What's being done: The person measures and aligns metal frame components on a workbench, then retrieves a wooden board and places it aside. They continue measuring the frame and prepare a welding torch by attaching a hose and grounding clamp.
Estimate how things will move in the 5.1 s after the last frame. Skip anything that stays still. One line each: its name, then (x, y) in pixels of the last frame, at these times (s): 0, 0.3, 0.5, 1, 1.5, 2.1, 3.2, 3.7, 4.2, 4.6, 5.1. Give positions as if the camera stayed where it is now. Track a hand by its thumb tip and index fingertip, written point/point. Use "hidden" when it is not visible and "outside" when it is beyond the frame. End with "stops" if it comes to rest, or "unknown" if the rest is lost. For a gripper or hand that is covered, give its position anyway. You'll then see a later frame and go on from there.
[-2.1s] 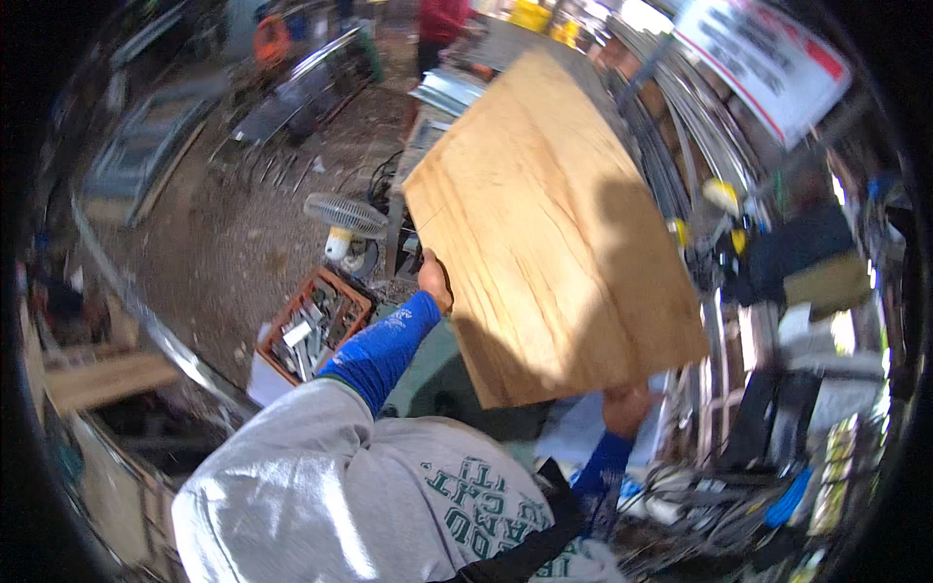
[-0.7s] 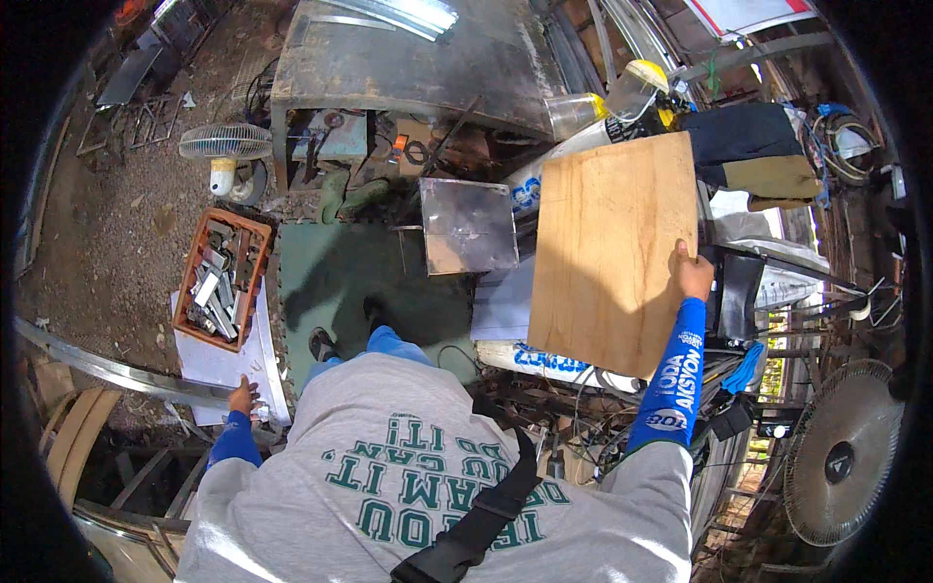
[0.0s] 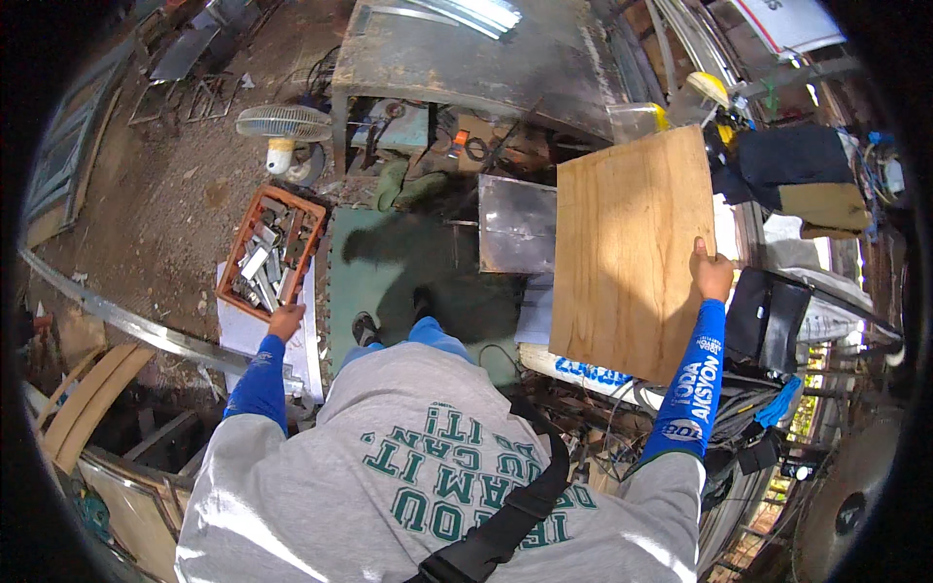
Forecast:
plywood board: (633, 255) (595, 228) (570, 203) (535, 164) (471, 168) (496, 166) (621, 236) (630, 243) (640, 270) (649, 293) (609, 301)
left hand: (306, 306)/(299, 306) (433, 306)/(472, 292) (444, 267)/(485, 255) (449, 283)/(482, 271) (423, 300)/(459, 284) (420, 295)/(451, 270) (324, 354)/(317, 344) (298, 347)/(292, 345) (306, 349)/(298, 346) (313, 329)/(306, 325) (333, 331)/(324, 330)
right hand: (699, 239)/(711, 257) (667, 196)/(680, 215) (661, 159)/(673, 171) (657, 158)/(662, 158) (610, 182)/(612, 166) (639, 162)/(646, 161) (701, 203)/(708, 218) (709, 215)/(716, 233) (720, 247)/(727, 263) (712, 279)/(720, 297) (629, 310)/(636, 315)

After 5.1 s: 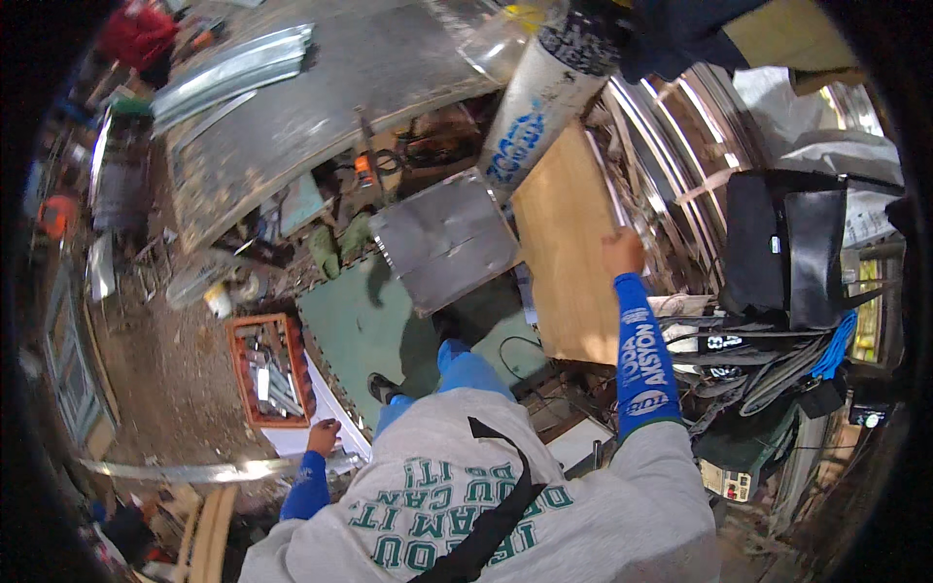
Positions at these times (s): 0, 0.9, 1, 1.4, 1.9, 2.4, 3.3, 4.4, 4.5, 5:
plywood board: (569, 245) (544, 235) (540, 235) (547, 234) (564, 266) hidden hidden hidden hidden hidden
left hand: (339, 422)/(336, 421) (383, 421)/(382, 423) (385, 426)/(383, 428) (396, 413)/(394, 414) (402, 453)/(411, 445) (459, 482)/(451, 467) (438, 544)/(445, 539) outside outside outside
right hand: (602, 236)/(616, 235) (562, 263)/(565, 259) (560, 264)/(564, 259) (569, 272)/(569, 268) (489, 405)/(490, 398) (443, 366)/(442, 358) (331, 481)/(328, 479) outside outside outside

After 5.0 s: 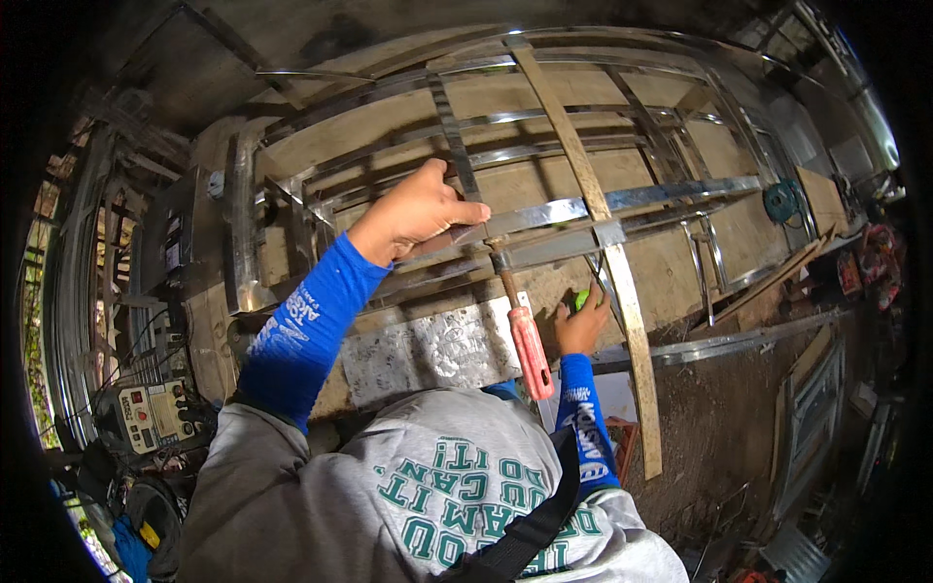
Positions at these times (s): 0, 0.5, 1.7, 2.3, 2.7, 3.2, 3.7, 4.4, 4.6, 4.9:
green tape measure: (583, 300) (584, 364) (584, 179) (558, 199) (681, 139) (769, 186) (781, 188) (731, 196) (716, 198) (718, 195)
left hand: (482, 212)/(465, 181) (387, 322)/(380, 283) (270, 264)/(270, 261) (256, 289)/(257, 278) (280, 188)/(287, 165) (450, 215)/(429, 172) (470, 166)/(474, 140) (501, 204)/(511, 193) (521, 174)/(534, 156) (669, 119)/(643, 121)
right hand: (563, 305)/(592, 287) (591, 352)/(578, 346) (595, 184)/(583, 170) (572, 203)/(567, 196) (673, 145)/(670, 129) (759, 184)/(758, 176) (774, 181)/(773, 173) (717, 179)/(710, 169) stops

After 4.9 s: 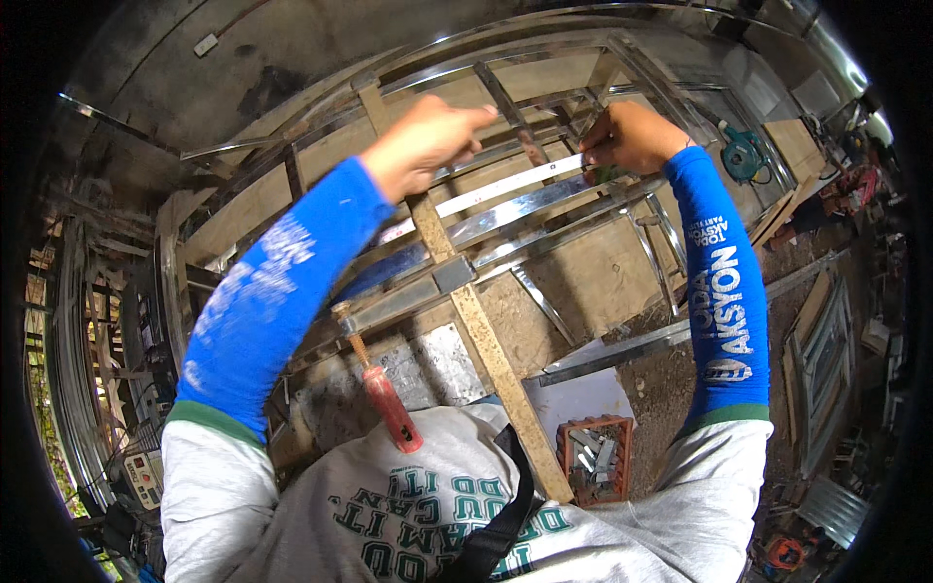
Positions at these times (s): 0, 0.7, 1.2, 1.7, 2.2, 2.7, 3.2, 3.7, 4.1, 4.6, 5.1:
green tape measure: (598, 172) (596, 172) (598, 171) (601, 172) (599, 172) (599, 172) (673, 151) (715, 258) (500, 218) (490, 200) (495, 196)
left hand: (494, 117)/(478, 128) (548, 157)/(546, 164) (544, 160)/(546, 166) (540, 161)/(539, 170) (540, 161)/(538, 171) (541, 162)/(541, 172) (540, 165)/(535, 173) (538, 167)/(541, 174) (537, 160)/(536, 167) (547, 165)/(537, 179) (546, 169)/(538, 180)
right hand: (593, 158)/(586, 149) (595, 158)/(588, 151) (596, 159)/(588, 152) (596, 159)/(592, 151) (595, 159)/(591, 150) (595, 159)/(590, 152) (672, 144)/(666, 137) (716, 225)/(710, 226) (529, 181)/(496, 183) (528, 181)/(498, 197) (529, 187)/(503, 198)

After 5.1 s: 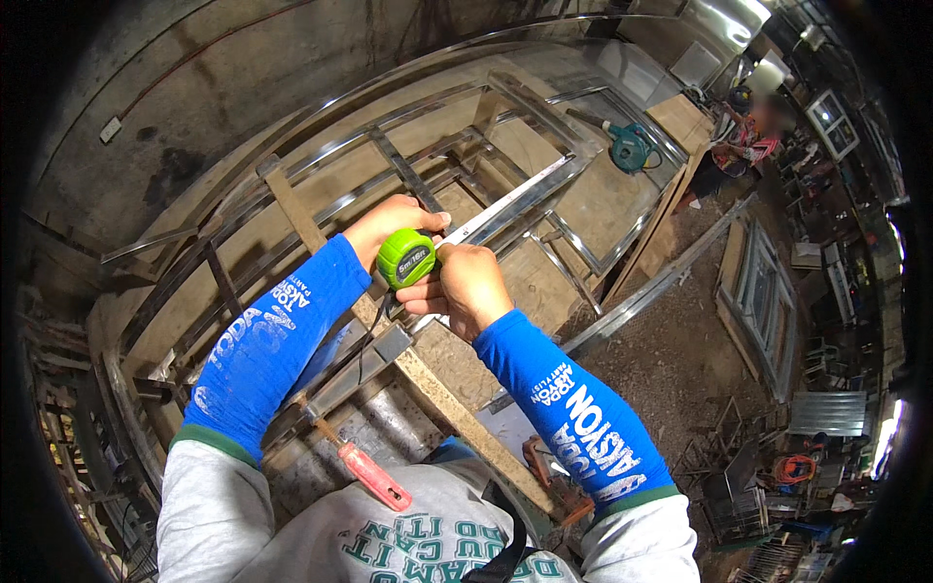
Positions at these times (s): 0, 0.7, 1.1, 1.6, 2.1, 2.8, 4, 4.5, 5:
green tape measure: (407, 258) (405, 263) (409, 264) (407, 265) (406, 265) (409, 263) (407, 264) (648, 282) (673, 189)
left hand: (449, 218)/(443, 230) (451, 221)/(446, 231) (451, 221)/(446, 232) (453, 214)/(453, 227) (454, 211)/(451, 229) (454, 214)/(453, 233) (460, 210)/(456, 232) (464, 208)/(462, 226) (464, 206)/(460, 225)
right hand: (437, 242)/(414, 257) (441, 252)/(422, 264) (444, 248)/(429, 261) (444, 249)/(427, 258) (443, 249)/(427, 260) (446, 248)/(430, 262) (444, 250)/(431, 262) (666, 244)/(651, 247) (659, 188)/(662, 186)

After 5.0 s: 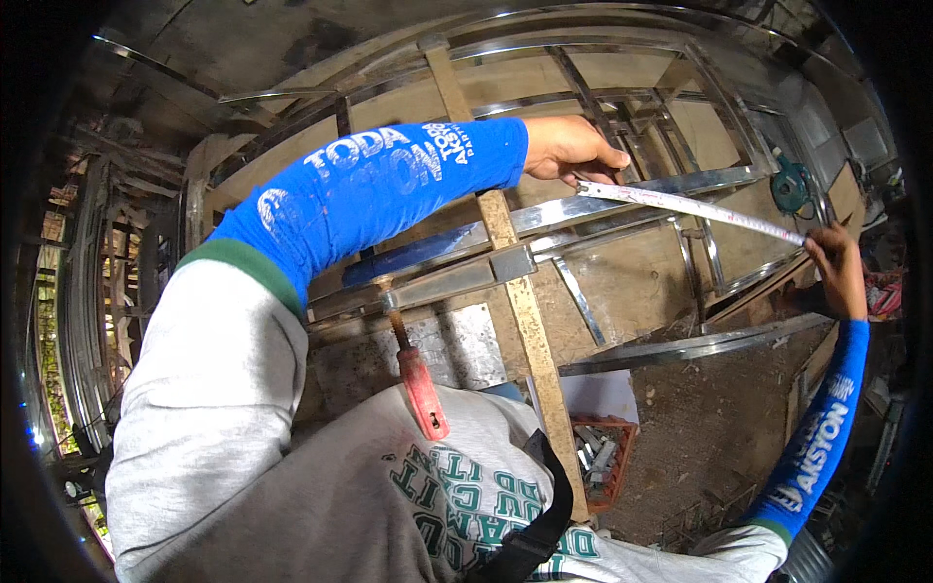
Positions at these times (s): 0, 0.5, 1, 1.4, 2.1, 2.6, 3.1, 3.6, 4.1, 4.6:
green tape measure: (824, 255) (714, 163) (677, 186) (669, 184) (668, 185) (670, 186) (673, 185) (670, 185) (751, 169) (854, 335)
short metal crossbar: (588, 99) (587, 97) (588, 100) (588, 100) (580, 100) (584, 100) (586, 100) (587, 99) (584, 105) (545, 87)
left hand: (632, 162)/(622, 179) (637, 163)/(625, 179) (633, 167)/(621, 184) (625, 161)/(613, 182) (617, 161)/(609, 180) (620, 160)/(614, 178) (625, 161)/(613, 181) (626, 161)/(614, 181) (621, 163)/(612, 184) (616, 126)/(611, 137)
right hand: (813, 246)/(816, 246) (699, 163)/(704, 159) (661, 176)/(657, 170) (655, 171)/(657, 171) (656, 174)/(659, 173) (659, 176)/(660, 172) (659, 173)/(663, 176) (659, 175)/(661, 175) (743, 161)/(742, 156) (850, 323)/(852, 318)

